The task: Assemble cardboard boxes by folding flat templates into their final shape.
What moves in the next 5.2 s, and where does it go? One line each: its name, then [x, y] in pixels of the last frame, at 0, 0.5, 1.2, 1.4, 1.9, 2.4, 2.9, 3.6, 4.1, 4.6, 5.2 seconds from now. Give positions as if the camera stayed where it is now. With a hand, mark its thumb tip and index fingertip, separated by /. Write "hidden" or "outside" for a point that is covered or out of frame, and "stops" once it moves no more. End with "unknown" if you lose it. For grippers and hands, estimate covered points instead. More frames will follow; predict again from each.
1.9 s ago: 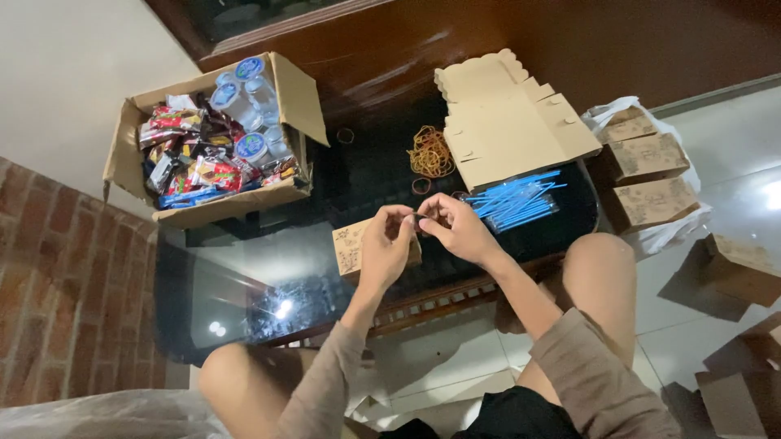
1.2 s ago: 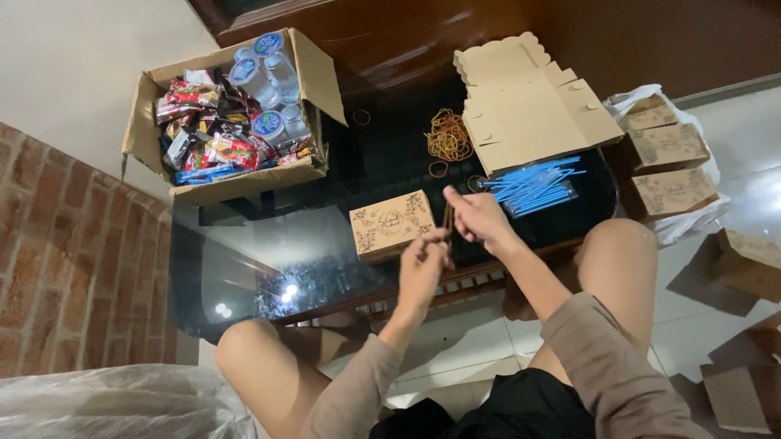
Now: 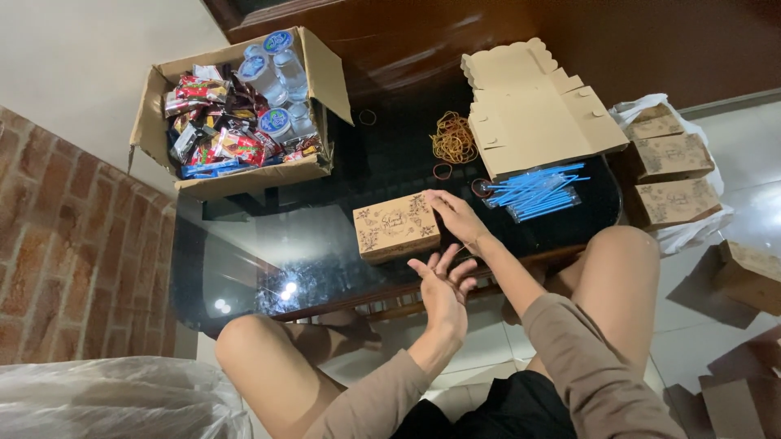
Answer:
printed brown snack box: [395, 227] [398, 216] [426, 199] [432, 192] [420, 197] [408, 223] stops
rubber band: [461, 251] [443, 243] [455, 247] [451, 248] [433, 229] [410, 223] stops
left hand: [407, 262]/[439, 257] [420, 234]/[405, 252] [420, 219]/[405, 241] [414, 217]/[405, 240] [420, 216]/[416, 225] [391, 205]/[396, 217] [385, 208]/[389, 223] [381, 215]/[380, 229] [383, 216]/[383, 229] [372, 232]/[372, 236] [385, 242]/[379, 233]
right hand: [426, 198]/[421, 192] [422, 206]/[438, 202] [431, 188]/[441, 193] [441, 177]/[448, 182] [429, 205]/[440, 182] [421, 221]/[420, 204] [414, 207]/[432, 196] [422, 202]/[422, 200] [417, 198]/[419, 201] [416, 197]/[425, 200] [426, 196]/[425, 207]

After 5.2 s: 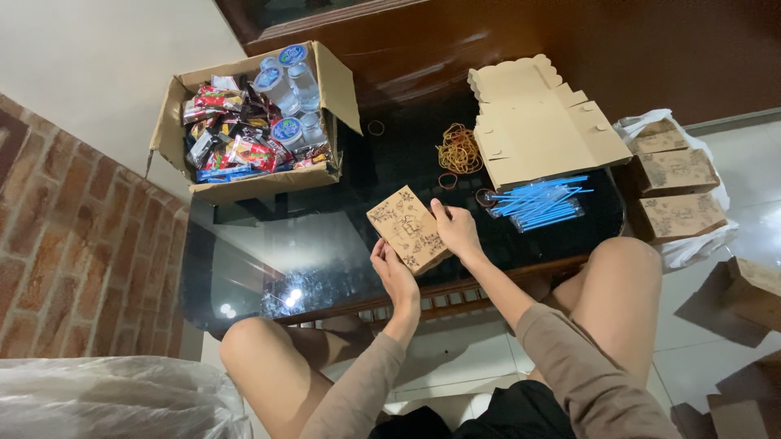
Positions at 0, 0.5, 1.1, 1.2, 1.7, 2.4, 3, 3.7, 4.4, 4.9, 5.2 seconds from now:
printed brown snack box: [409, 229] [409, 231] [413, 224] [414, 225] [414, 222] [417, 221] [397, 218] [232, 225] [231, 216] stops
rubber band: [412, 226] [409, 227] [413, 222] [414, 223] [414, 219] [415, 219] [394, 215] [226, 224] [225, 213] stops
left hand: [389, 248]/[384, 239] [390, 242]/[376, 233] [395, 241]/[379, 233] [392, 232]/[384, 236] [379, 231]/[365, 215] [378, 232]/[369, 217] [345, 222]/[347, 209] [179, 227]/[177, 219] [199, 234]/[178, 234] [204, 218]/[201, 216] [247, 197]/[259, 233]
right hand: [431, 205]/[430, 215] [451, 206]/[457, 204] [422, 233]/[451, 205] [435, 222]/[451, 202] [440, 220]/[447, 193] [438, 220]/[442, 199] [406, 224]/[416, 201] [218, 244]/[250, 207] [231, 227]/[253, 201] [277, 230]/[273, 229] [395, 203]/[400, 208]

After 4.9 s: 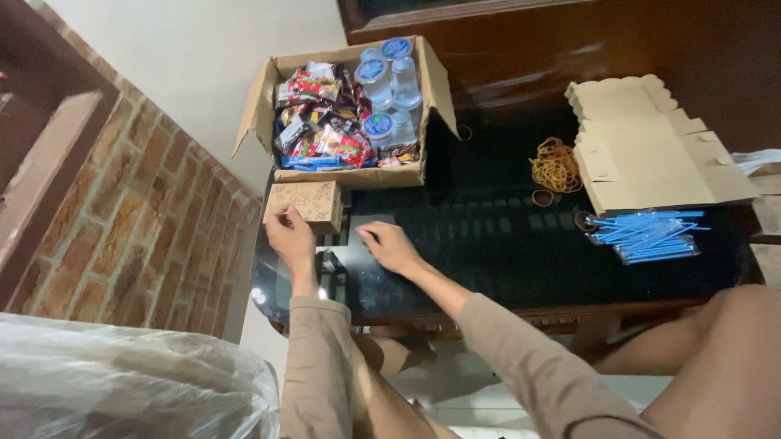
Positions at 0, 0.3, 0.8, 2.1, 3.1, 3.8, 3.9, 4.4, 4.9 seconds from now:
flat cardboard box template: [650, 146] [650, 146] [650, 146] [663, 146] [665, 144] [660, 127] [653, 128] [631, 119] [523, 198]
left hand: [290, 209]/[286, 207] [344, 194]/[351, 232] [513, 248]/[510, 249] [647, 203]/[635, 202] [628, 225]/[637, 202] [651, 229]/[644, 210] [655, 226]/[645, 209] [632, 194]/[612, 184] [523, 209]/[507, 216]
right hand: [360, 230]/[354, 229] [493, 219]/[494, 224] [700, 237]/[705, 220] [690, 200]/[678, 190] [691, 196]/[691, 181] [690, 170]/[671, 197] [683, 171]/[667, 198] [652, 183]/[649, 211] [540, 263]/[544, 287]

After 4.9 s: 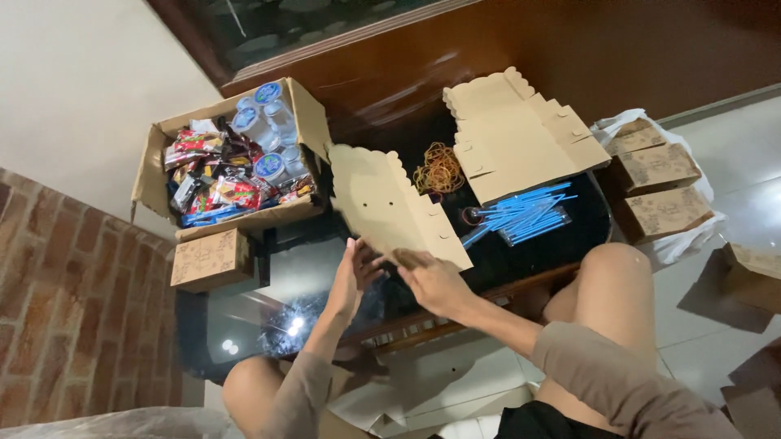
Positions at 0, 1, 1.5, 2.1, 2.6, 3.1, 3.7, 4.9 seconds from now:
flat cardboard box template: [390, 210] [384, 240] [389, 238] [391, 238] [389, 238] [388, 240] [386, 232] [389, 233]
left hand: [354, 230]/[367, 232] [352, 294]/[342, 269] [382, 295]/[378, 268] [408, 305]/[387, 268] [420, 316]/[392, 267] [406, 320]/[395, 270] [376, 294]/[380, 289] [359, 287]/[352, 266]
right hand: [402, 270]/[416, 290] [393, 310]/[393, 271] [397, 298]/[405, 254] [402, 294]/[408, 252] [405, 308]/[412, 252] [408, 323]/[410, 258] [423, 282]/[417, 259] [427, 265]/[422, 229]

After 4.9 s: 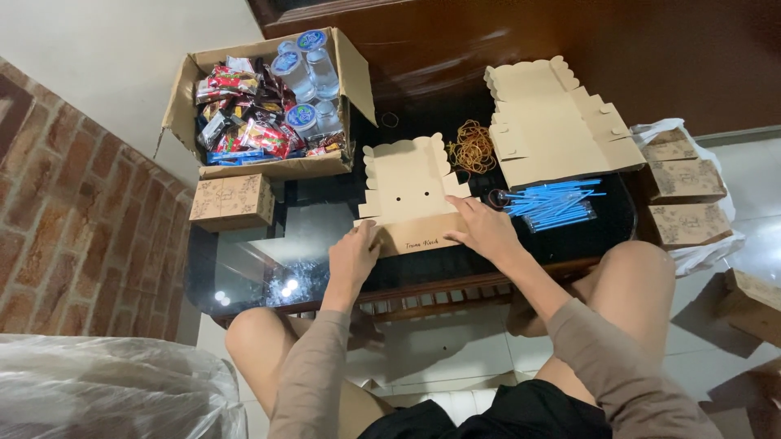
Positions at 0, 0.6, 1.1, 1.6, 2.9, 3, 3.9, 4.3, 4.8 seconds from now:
left hand: [376, 248]/[372, 227] [404, 268]/[418, 232] [409, 262]/[413, 230] [440, 271]/[429, 235] [386, 236]/[381, 234] [386, 235]/[379, 233] [373, 232]/[350, 207] [376, 240]/[367, 220] [405, 245]/[408, 232]
right hand: [447, 236]/[448, 200] [416, 264]/[412, 246] [428, 256]/[451, 215] [428, 256]/[449, 215] [444, 230]/[452, 213] [440, 235]/[454, 212] [459, 204]/[469, 187] [459, 214]/[469, 192] [437, 232]/[445, 205]

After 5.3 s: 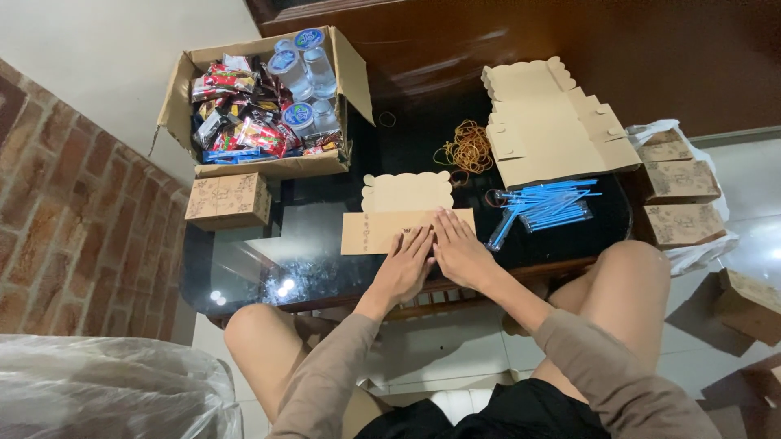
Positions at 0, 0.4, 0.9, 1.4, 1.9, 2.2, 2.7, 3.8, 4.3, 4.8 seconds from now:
flat cardboard box template: [408, 217] [408, 215] [408, 214] [409, 209] [408, 197] [410, 203] [410, 211] [412, 220] stops
left hand: [434, 260]/[433, 235] [398, 244]/[379, 220] [382, 251]/[367, 214] [369, 232]/[367, 217] [370, 244]/[376, 239] [370, 255]/[377, 250] [390, 252]/[387, 246] [383, 188]/[392, 172] [387, 188]/[396, 171] [360, 190]/[373, 175]
right hand: [434, 248]/[436, 220] [434, 244]/[438, 215] [434, 243]/[445, 206] [447, 226]/[447, 202] [460, 229]/[452, 223] [462, 243]/[450, 234] [441, 239]/[444, 234] [409, 193]/[400, 167] [419, 197]/[424, 164] [423, 209]/[423, 161]

